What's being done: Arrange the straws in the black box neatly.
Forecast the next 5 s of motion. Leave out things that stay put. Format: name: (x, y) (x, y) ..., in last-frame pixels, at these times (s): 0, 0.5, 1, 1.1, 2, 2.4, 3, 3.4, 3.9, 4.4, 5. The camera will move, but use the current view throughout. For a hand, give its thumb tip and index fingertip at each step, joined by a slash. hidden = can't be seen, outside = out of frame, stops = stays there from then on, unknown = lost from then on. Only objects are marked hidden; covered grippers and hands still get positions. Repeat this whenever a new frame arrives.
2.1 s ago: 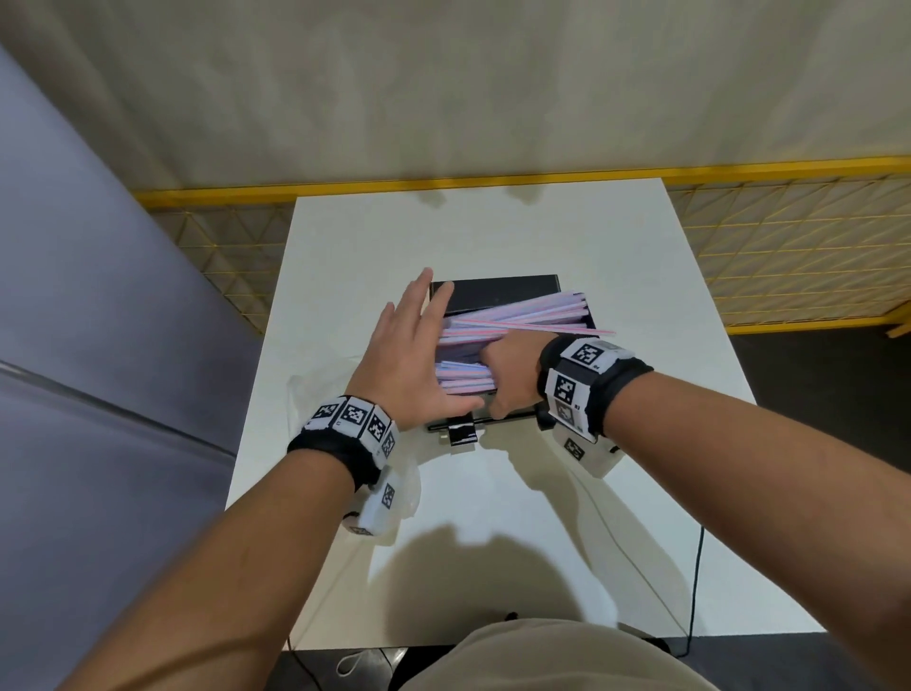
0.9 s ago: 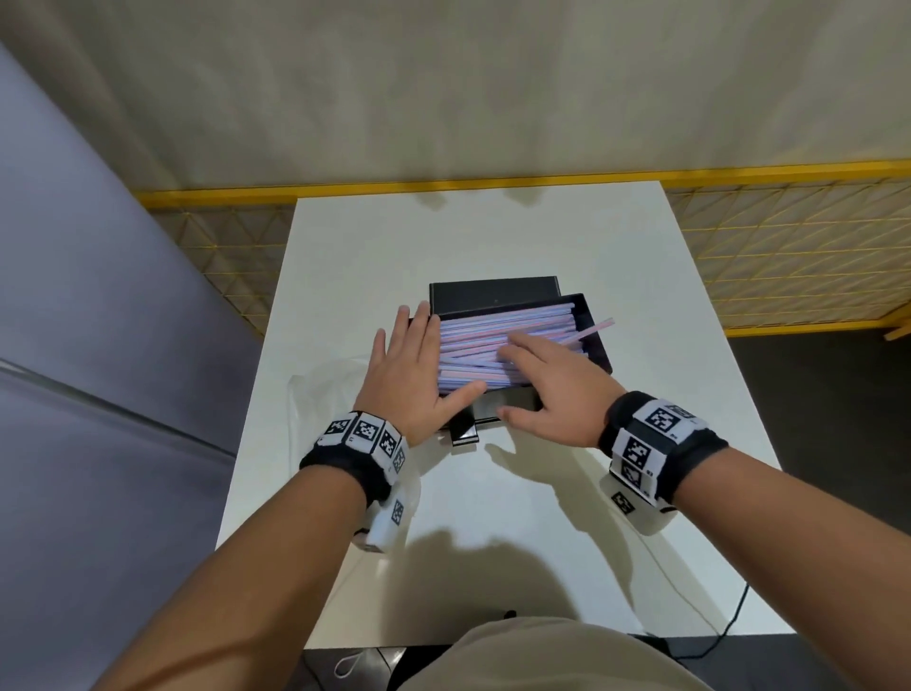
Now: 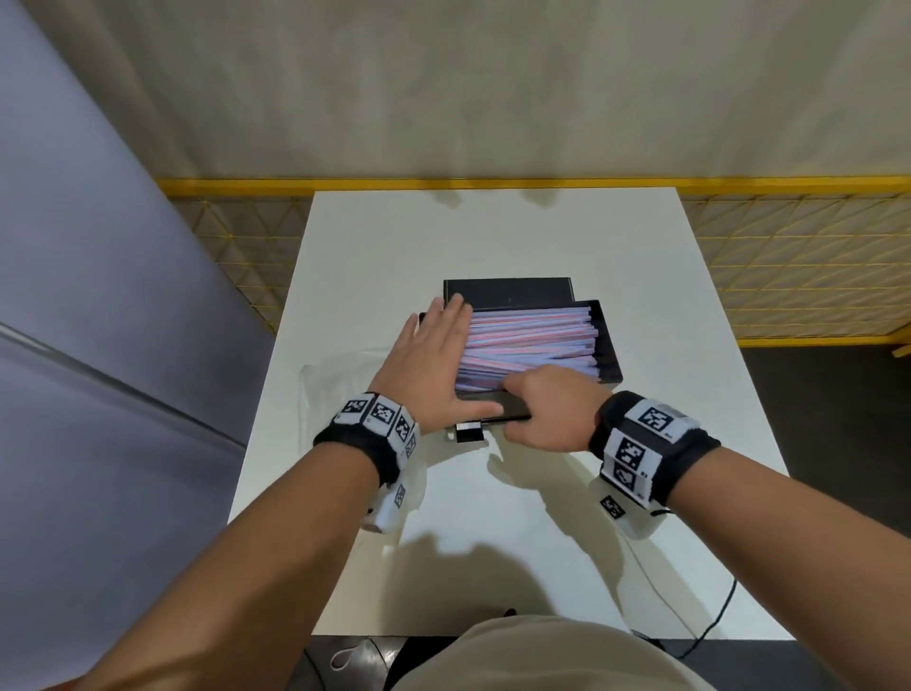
left hand: (500, 405)/(465, 308) (496, 395)/(466, 314) (494, 395)/(465, 312) (493, 394)/(465, 313) (496, 394)/(464, 312) (497, 397)/(468, 315) (501, 385)/(453, 302) (482, 399)/(434, 301) (484, 400)/(437, 300) (490, 398)/(481, 299) (495, 399)/(485, 306)
right hand: (506, 424)/(517, 413) (488, 410)/(498, 380) (486, 424)/(490, 389) (486, 421)/(494, 392) (479, 413)/(488, 358) (499, 407)/(499, 365) (505, 381)/(520, 355) (506, 415)/(520, 407) (478, 424)/(497, 402) (487, 403)/(502, 389) (493, 408)/(502, 397)

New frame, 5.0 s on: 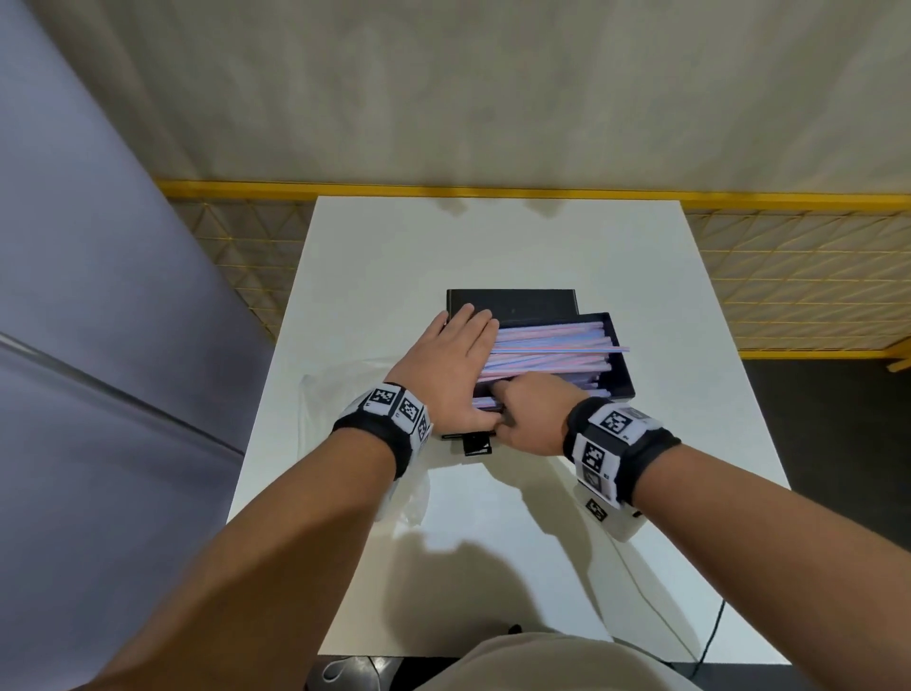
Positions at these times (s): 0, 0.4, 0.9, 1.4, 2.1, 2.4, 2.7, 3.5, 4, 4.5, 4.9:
black box: (535, 373) (529, 377) (537, 389) (549, 471) (545, 508) (547, 483) (532, 458) (537, 456) (536, 435) (534, 426) (532, 422)
bunch of pink and blue straws: (541, 355) (531, 369) (521, 386) (545, 469) (538, 500) (537, 482) (527, 455) (548, 426) (549, 395) stops
single pale straw: hidden hidden hidden (517, 353) (525, 377) (594, 329) hidden hidden hidden hidden hidden
left hand: (501, 414)/(491, 319) (511, 415)/(487, 320) (503, 434)/(451, 334) (501, 530)/(459, 406) (500, 568)/(447, 434) (496, 549)/(448, 417) (469, 511)/(401, 372) (521, 501)/(514, 382) (508, 463)/(509, 364) (509, 456)/(507, 359) (512, 456)/(506, 356)
right hand: (498, 424)/(507, 412) (538, 396)/(541, 373) (532, 394)/(543, 370) (660, 343)/(644, 337) (568, 380)/(569, 386) (657, 355)/(660, 354) (618, 440)/(629, 446) (505, 525)/(521, 479) (504, 487)/(516, 456) (507, 475)/(513, 448) (503, 471)/(507, 435)

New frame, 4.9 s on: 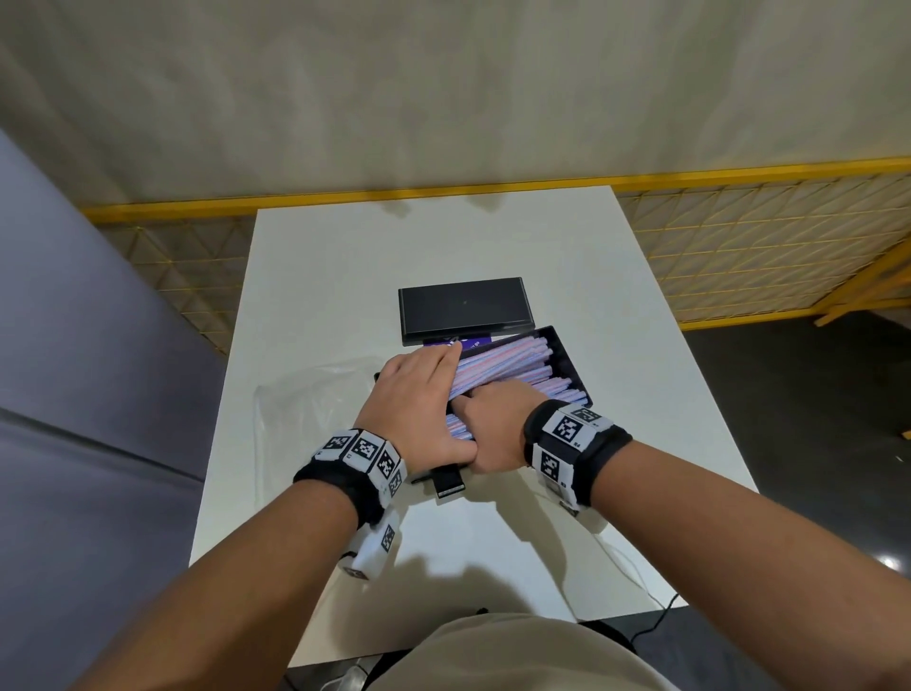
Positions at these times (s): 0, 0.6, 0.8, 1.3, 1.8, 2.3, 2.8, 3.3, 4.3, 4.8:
bunch of pink and blue straws: (498, 376) (491, 388) (488, 392) (488, 397) (490, 399) (487, 392) (496, 384) (497, 381) (495, 383) (484, 388)
left hand: (472, 438)/(456, 344) (486, 443)/(455, 345) (483, 440)/(453, 346) (484, 439)/(455, 345) (482, 441)/(458, 348) (474, 418)/(457, 342) (477, 436)/(464, 341) (473, 427)/(460, 341) (453, 425)/(459, 340) (452, 412)/(434, 346)
right hand: (465, 454)/(466, 420) (479, 457)/(460, 394) (476, 453)/(467, 390) (475, 452)/(473, 409) (476, 452)/(471, 409) (517, 441)/(514, 419) (508, 449)/(517, 435) (501, 467)/(507, 450) (494, 470)/(505, 450) (501, 472)/(499, 453)

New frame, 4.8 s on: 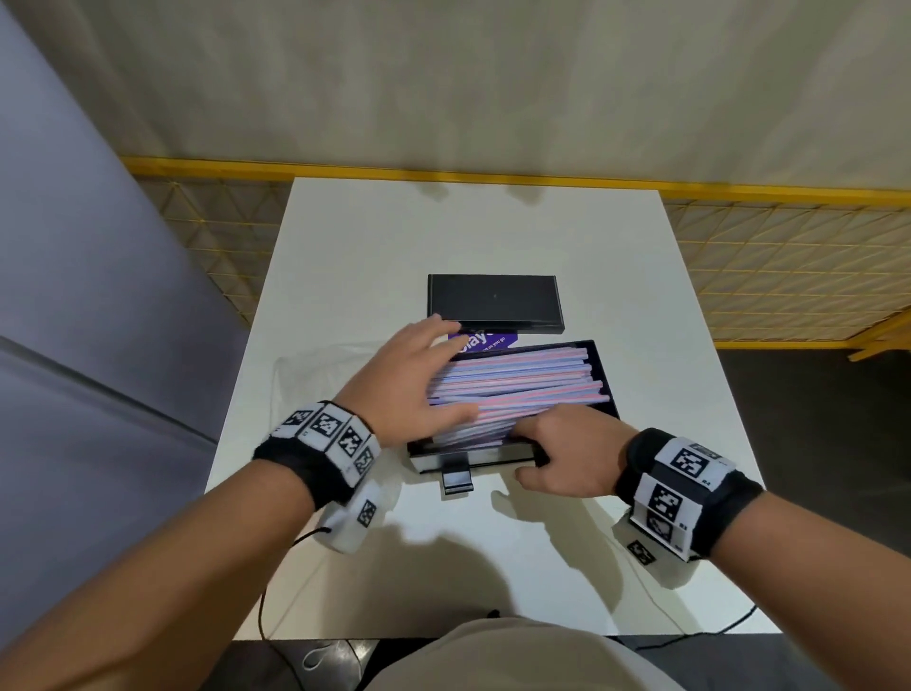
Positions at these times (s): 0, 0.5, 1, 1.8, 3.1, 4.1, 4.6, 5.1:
black box: (512, 406) (507, 409) (507, 409) (511, 409) (509, 408) (537, 354) (525, 364) (517, 378)
bunch of pink and blue straws: (514, 389) (493, 402) (494, 406) (495, 402) (498, 406) (532, 344) (535, 356) (517, 373)
left hand: (476, 408)/(464, 338) (441, 417)/(426, 410) (432, 398)/(409, 407) (456, 452)/(420, 352) (435, 479)/(395, 366) (456, 334)/(459, 311) (426, 330)/(468, 328) (436, 340)/(469, 341)
right hand: (520, 477)/(518, 456) (535, 422)/(529, 425) (534, 390)/(534, 403) (501, 422)/(500, 418) (561, 364)/(555, 369) (642, 348)/(638, 374) (629, 364)/(633, 386) (629, 381)/(636, 398)

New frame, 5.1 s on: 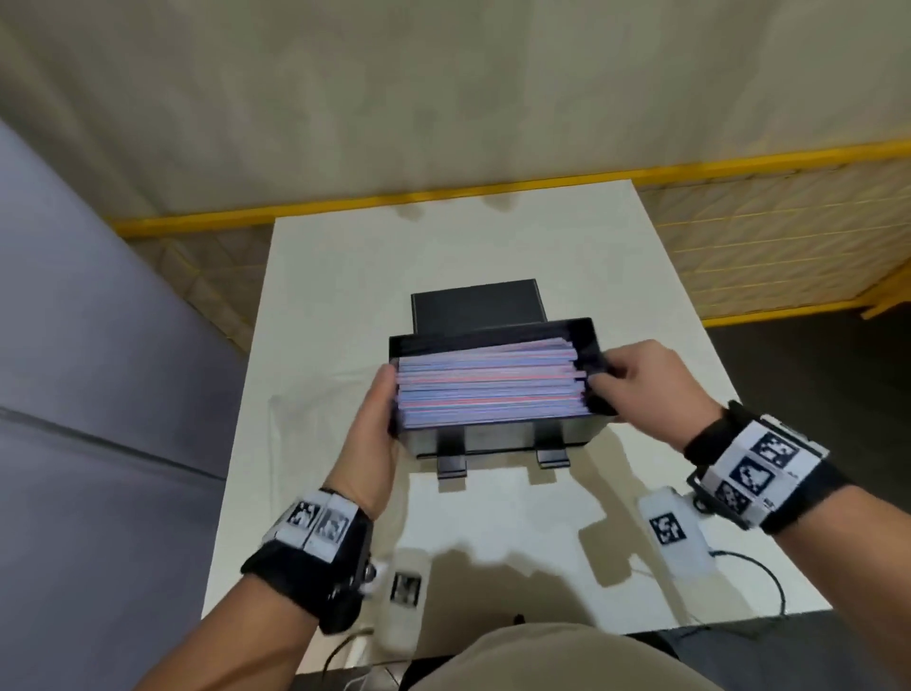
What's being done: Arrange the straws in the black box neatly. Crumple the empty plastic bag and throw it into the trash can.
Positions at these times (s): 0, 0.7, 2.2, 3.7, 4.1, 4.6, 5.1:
black box: (498, 386) (482, 400) (492, 376) (491, 344) (488, 335) stops
bunch of pink and blue straws: (491, 383) (475, 398) (495, 370) (490, 335) (487, 326) stops
left hand: (404, 363)/(441, 359) (433, 431)/(424, 384) (403, 367)/(440, 364) (400, 375)/(429, 326) (397, 360)/(425, 315) (396, 358)/(425, 321) (370, 478)/(333, 425)
right hand: (607, 376)/(616, 391) (505, 391)/(511, 377) (606, 371)/(602, 383) (588, 346)/(580, 352) (584, 335)/(578, 343) (582, 332)/(578, 343) (606, 344)/(613, 330)

